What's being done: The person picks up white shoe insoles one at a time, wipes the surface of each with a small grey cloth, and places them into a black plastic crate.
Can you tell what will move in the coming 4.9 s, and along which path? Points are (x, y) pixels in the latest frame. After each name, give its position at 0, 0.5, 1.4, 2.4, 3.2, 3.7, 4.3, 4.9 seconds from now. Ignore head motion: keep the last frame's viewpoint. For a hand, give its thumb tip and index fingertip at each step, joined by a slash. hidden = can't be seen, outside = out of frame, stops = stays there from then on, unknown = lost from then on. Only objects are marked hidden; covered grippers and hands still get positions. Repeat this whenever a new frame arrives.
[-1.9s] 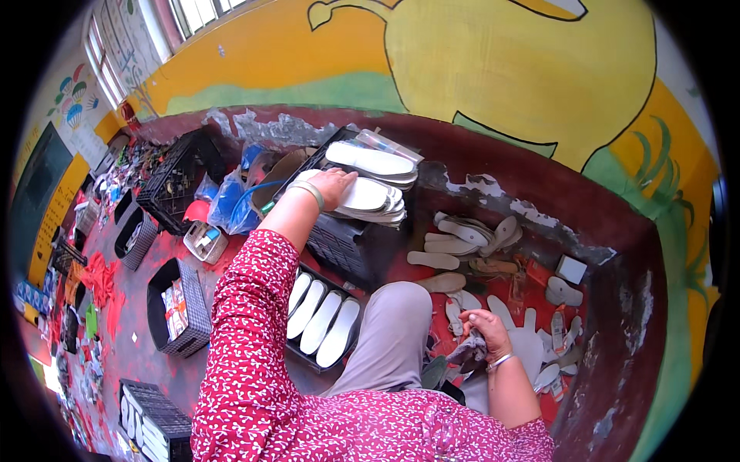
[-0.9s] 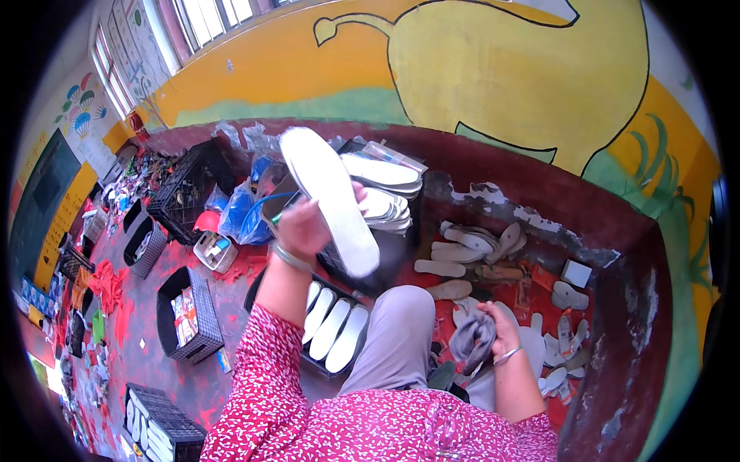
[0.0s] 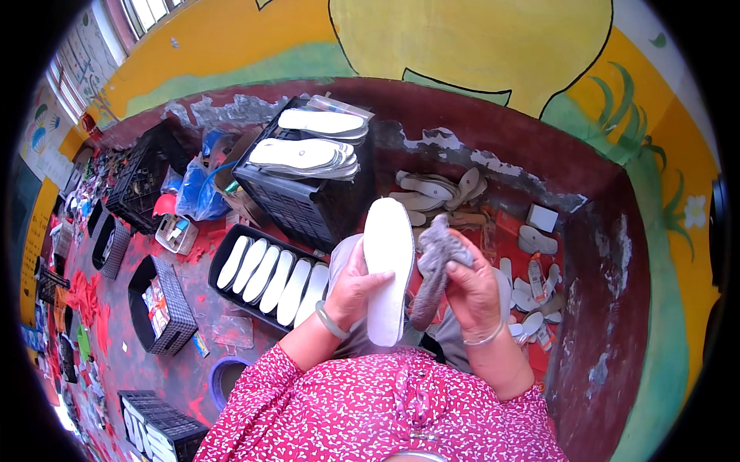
plain white insole: (388, 268) (410, 294) (382, 277) (397, 291) (398, 285) (392, 285) (361, 244) (341, 230)
small grey cloth: (436, 263) (435, 257) (428, 269) (419, 252) (429, 260) (421, 247) (398, 279) (398, 285)
left hand: (392, 276)/(384, 232) (415, 301)/(417, 255) (372, 264)/(376, 233) (396, 285)/(395, 258) (397, 275)/(402, 258) (392, 274)/(396, 261) (353, 228)/(353, 217) (322, 208)/(321, 199)
right hand: (449, 269)/(443, 234) (428, 245)/(433, 225) (454, 244)/(435, 231) (411, 251)/(415, 231) (434, 243)/(424, 231) (411, 243)/(408, 234) (384, 279)/(387, 269) (386, 285)/(388, 274)

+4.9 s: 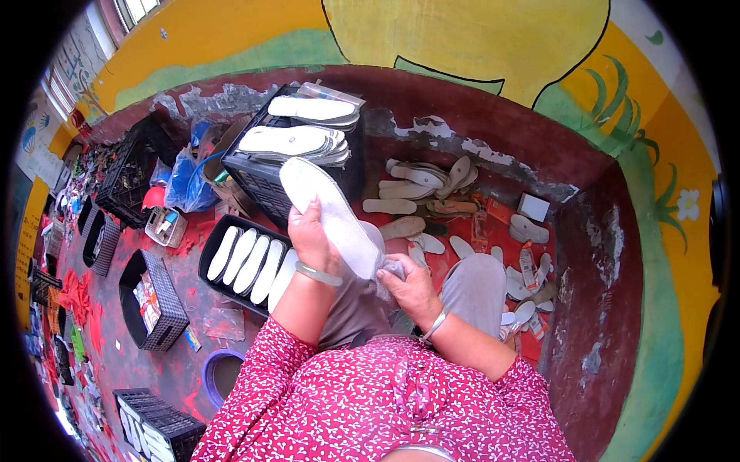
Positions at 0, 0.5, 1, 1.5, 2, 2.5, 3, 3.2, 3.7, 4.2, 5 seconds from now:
plain white insole: (332, 217) (336, 210) (342, 215) (372, 232) (396, 252) (394, 252) (392, 251) (395, 246) (391, 268) (396, 272) (371, 245)
small grey cloth: (391, 273) (393, 259) (393, 296) (434, 221) (434, 233) (447, 212) (428, 218) (435, 225) (400, 225) (406, 217) (411, 246)
left hand: (313, 194)/(312, 185) (314, 190)/(314, 181) (318, 201)/(346, 185) (362, 224)/(371, 215) (390, 258)/(393, 247) (389, 244)/(395, 237) (385, 238)/(392, 234) (385, 240)/(392, 235) (382, 236)/(396, 228) (384, 242)/(401, 239) (351, 223)/(367, 215)
right hand: (378, 272)/(381, 261) (392, 252)/(388, 235) (397, 260)/(382, 253) (458, 213)/(449, 191) (429, 227)/(433, 206) (467, 194)/(455, 181) (418, 215)/(422, 198) (438, 210)/(434, 200) (401, 235)/(402, 210) (408, 224)/(407, 207) (403, 268)/(396, 253)

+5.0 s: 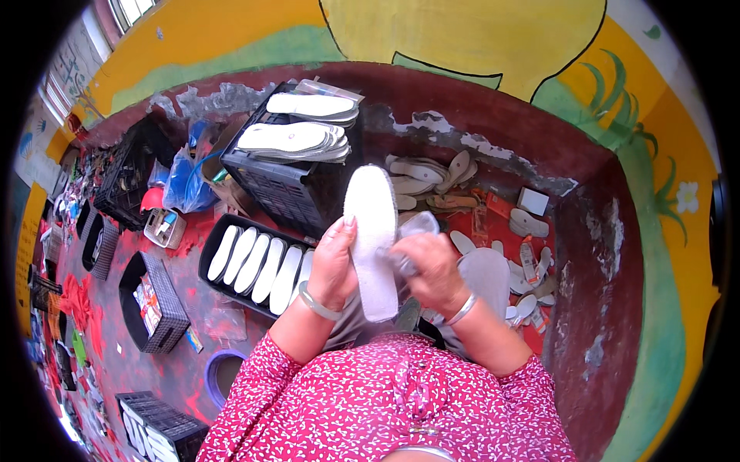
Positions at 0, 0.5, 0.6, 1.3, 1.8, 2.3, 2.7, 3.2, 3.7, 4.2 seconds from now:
plain white insole: (373, 240) (383, 242) (384, 243) (360, 200) (337, 185) (357, 188) (358, 194) (347, 200) (408, 240) (427, 264)
small grey cloth: (414, 240) (409, 193) (408, 196) (399, 230) (417, 260) (409, 236) (414, 244) (447, 226) (443, 245) (474, 219)
left hand: (352, 218)/(369, 210) (375, 224)/(385, 213) (375, 223)/(384, 212) (342, 181)/(345, 171) (309, 168)/(311, 156) (338, 176)/(339, 164) (332, 180)/(335, 167) (316, 182)/(322, 169) (399, 224)/(408, 215) (423, 250)/(433, 243)
right hand: (406, 263)/(399, 247) (404, 193)/(401, 174) (396, 200)/(399, 178) (391, 242)/(393, 215) (427, 240)/(417, 230) (401, 236)/(406, 217) (409, 244)/(413, 221) (480, 215)/(461, 210) (427, 249)/(434, 234) (469, 195)/(470, 187)

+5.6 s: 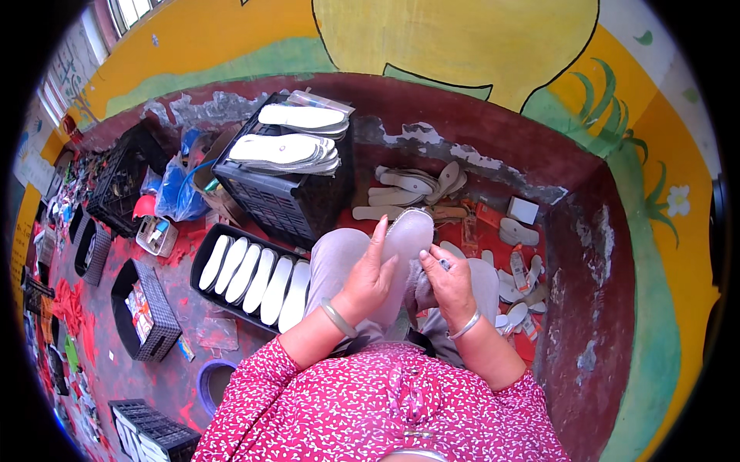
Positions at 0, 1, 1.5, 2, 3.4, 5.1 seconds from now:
plain white insole: (399, 263) (382, 275) (359, 269) (282, 241) (244, 269) (236, 271)
small grey cloth: (423, 284) (421, 298) (406, 292) (371, 281) (346, 285) (356, 285)
left hand: (394, 259)/(384, 218) (378, 260)/(385, 248) (350, 261)/(360, 249) (271, 256)/(277, 246) (231, 273)/(229, 268) (247, 260)/(239, 262)
right hand: (421, 256)/(415, 250) (410, 277)/(401, 269) (392, 275)/(389, 276) (353, 271)/(347, 261) (339, 269)/(335, 266) (344, 270)/(341, 269)

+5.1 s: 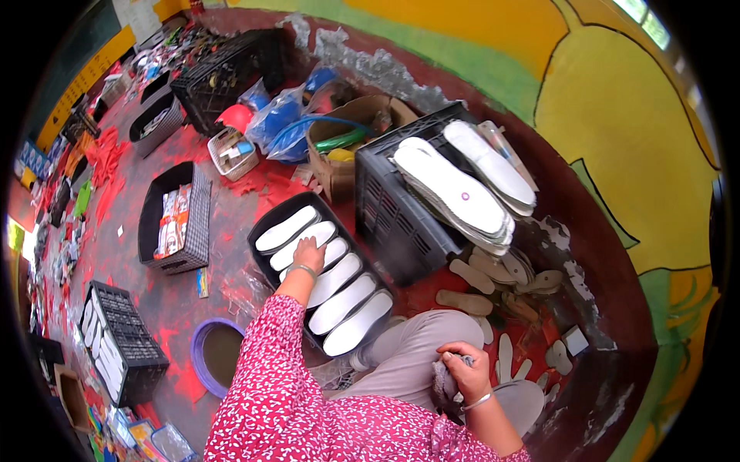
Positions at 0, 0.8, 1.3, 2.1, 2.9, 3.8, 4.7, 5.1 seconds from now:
plain white insole: (304, 245) hidden hidden hidden hidden (317, 269) stops
white insole with purple sticker: (452, 186) (452, 186) (457, 185) (452, 172) (461, 157) (469, 397) (501, 339) (491, 337)
small grey cloth: (447, 379) (498, 395) (495, 394) (490, 391) (491, 394) (513, 395) (483, 427) (472, 421)
left hand: (324, 245)/(314, 240) (452, 218)/(463, 184) (465, 224)/(465, 192) (467, 194)/(466, 186) (474, 159)/(477, 132) (474, 410)/(485, 383) (503, 347)/(513, 326) (493, 346)/(500, 322)
right hand: (445, 357)/(442, 353) (527, 369)/(518, 367) (514, 368)/(503, 366) (502, 368)/(494, 367) (507, 369)/(500, 366) (519, 369)/(513, 349) (498, 396)/(479, 394) (483, 397)/(477, 384)

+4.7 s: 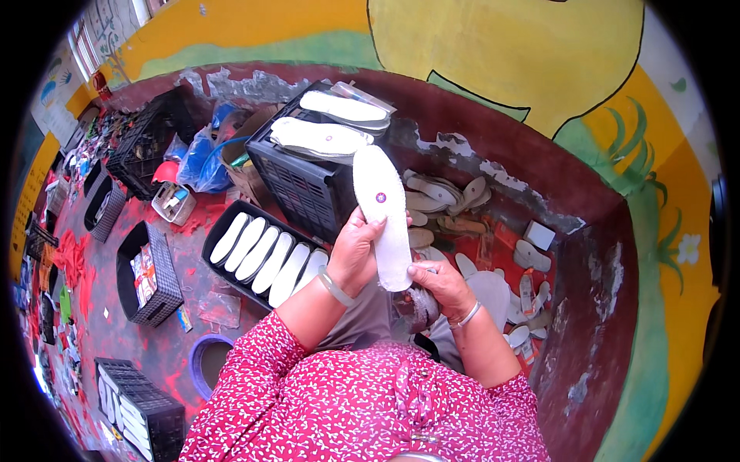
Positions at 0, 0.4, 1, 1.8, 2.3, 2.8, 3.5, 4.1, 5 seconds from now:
white insole with purple sticker: (384, 215) (384, 223) (384, 229) (385, 237) (408, 269) (400, 271) (370, 232) (368, 226) (428, 279)
small grey cloth: (423, 306) (415, 308) (411, 322) (455, 261) (459, 225) (429, 232) (389, 282) (440, 255) (487, 255)
left hand: (383, 217)/(388, 200) (385, 226)/(385, 208) (369, 223)/(402, 214) (371, 223)/(387, 221) (402, 251)/(413, 244) (396, 247)/(408, 241) (354, 210)/(364, 204) (355, 204)/(365, 195) (416, 280)/(424, 276)
right hand: (413, 266)/(398, 274) (407, 278)/(398, 271) (413, 283)/(397, 283) (479, 262)/(474, 241) (464, 220)/(465, 198) (430, 240)/(430, 218) (398, 301)/(386, 275) (462, 266)/(452, 246) (488, 267)/(488, 251)

